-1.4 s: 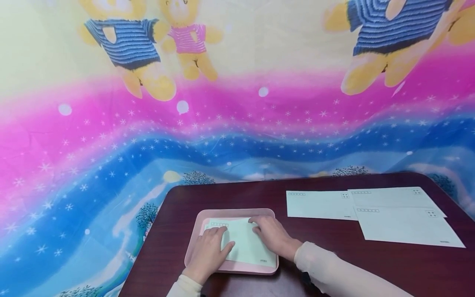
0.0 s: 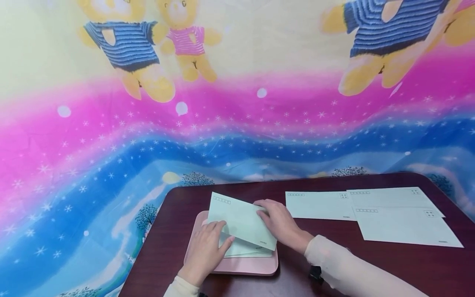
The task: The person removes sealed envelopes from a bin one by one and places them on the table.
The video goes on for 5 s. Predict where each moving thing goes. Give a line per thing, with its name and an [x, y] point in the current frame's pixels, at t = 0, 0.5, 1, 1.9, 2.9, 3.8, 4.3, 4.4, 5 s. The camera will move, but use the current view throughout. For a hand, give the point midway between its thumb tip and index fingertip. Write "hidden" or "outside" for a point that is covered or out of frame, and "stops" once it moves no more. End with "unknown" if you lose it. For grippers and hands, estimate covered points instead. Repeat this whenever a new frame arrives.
pale green envelope: [243, 221] [247, 218] [252, 215] [266, 215] [286, 213] [305, 215] [314, 217] [316, 218] [321, 224]
left hand: [231, 231] [233, 231] [237, 230] [240, 228] [252, 230] [261, 230] [265, 231] [266, 231] [269, 234]
right hand: [257, 210] [263, 206] [268, 203] [284, 203] [306, 202] [325, 203] [334, 204] [336, 205] [338, 212]

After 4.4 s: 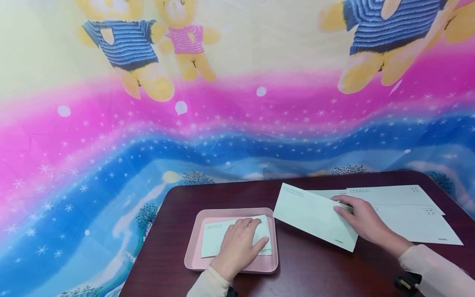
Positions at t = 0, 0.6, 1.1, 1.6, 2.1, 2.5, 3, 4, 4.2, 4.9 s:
pale green envelope: [316, 216] [320, 222] [321, 226] [323, 224] [324, 221] stops
left hand: [266, 230] [269, 232] [270, 233] [274, 233] [280, 232] [282, 233] [285, 233] [283, 235] [282, 234] [278, 231]
right hand: [336, 204] [338, 211] [337, 213] [337, 208] [337, 206] [337, 205] [337, 203] [334, 205] [332, 205] [318, 206]

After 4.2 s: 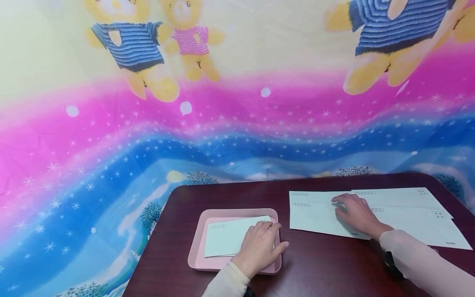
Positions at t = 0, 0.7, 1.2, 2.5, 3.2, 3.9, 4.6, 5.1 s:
left hand: [286, 235] [281, 232] [275, 231] [253, 236] [244, 239] [238, 235] stops
right hand: [336, 206] [322, 207] [309, 211] [282, 228] [269, 236] [258, 235] [256, 239] [255, 231]

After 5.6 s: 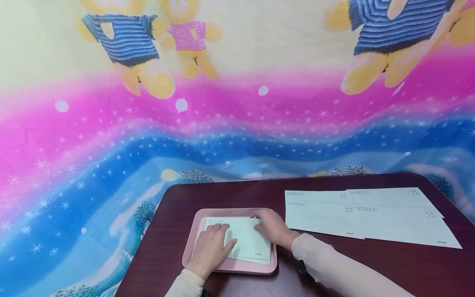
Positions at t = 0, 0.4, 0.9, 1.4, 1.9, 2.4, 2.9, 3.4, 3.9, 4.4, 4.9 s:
pale green envelope: [237, 238] [237, 237] [237, 230] [239, 220] [250, 215] [267, 213] [288, 216] [308, 221] [331, 225] [350, 232] [368, 240]
left hand: [234, 234] [233, 235] [232, 233] [234, 231] [244, 232] [250, 232] [258, 232] [266, 232] [276, 237] [284, 241] [289, 243]
right hand: [254, 223] [254, 220] [253, 214] [257, 205] [271, 202] [291, 201] [314, 202] [335, 208] [359, 215] [378, 221] [395, 226]

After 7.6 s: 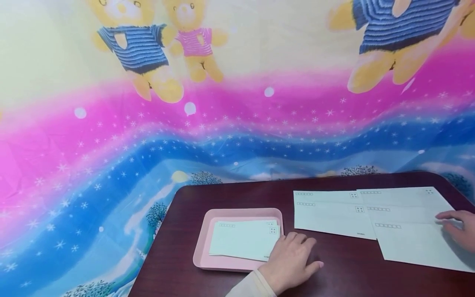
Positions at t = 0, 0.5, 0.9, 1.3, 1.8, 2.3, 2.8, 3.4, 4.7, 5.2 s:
left hand: [322, 253] [316, 250] [311, 248] [304, 246] [294, 245] [284, 246] [272, 246] [264, 246] [245, 241] [244, 239]
right hand: [447, 218] [421, 216] [398, 218] [377, 221] [359, 225] [342, 230] [328, 235] [307, 240] [263, 242] [263, 245]

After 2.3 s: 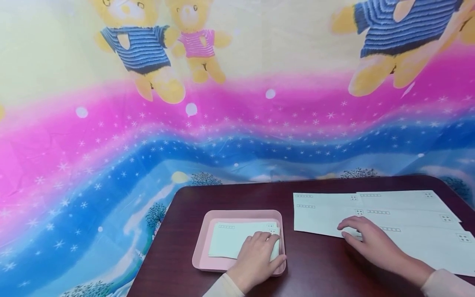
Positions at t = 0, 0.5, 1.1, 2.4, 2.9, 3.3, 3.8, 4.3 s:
left hand: [284, 248] [272, 248] [264, 247] [245, 242] [244, 241] stops
right hand: [342, 232] [328, 237] [307, 242] [263, 244] [263, 247] [261, 243] [262, 229] [264, 224]

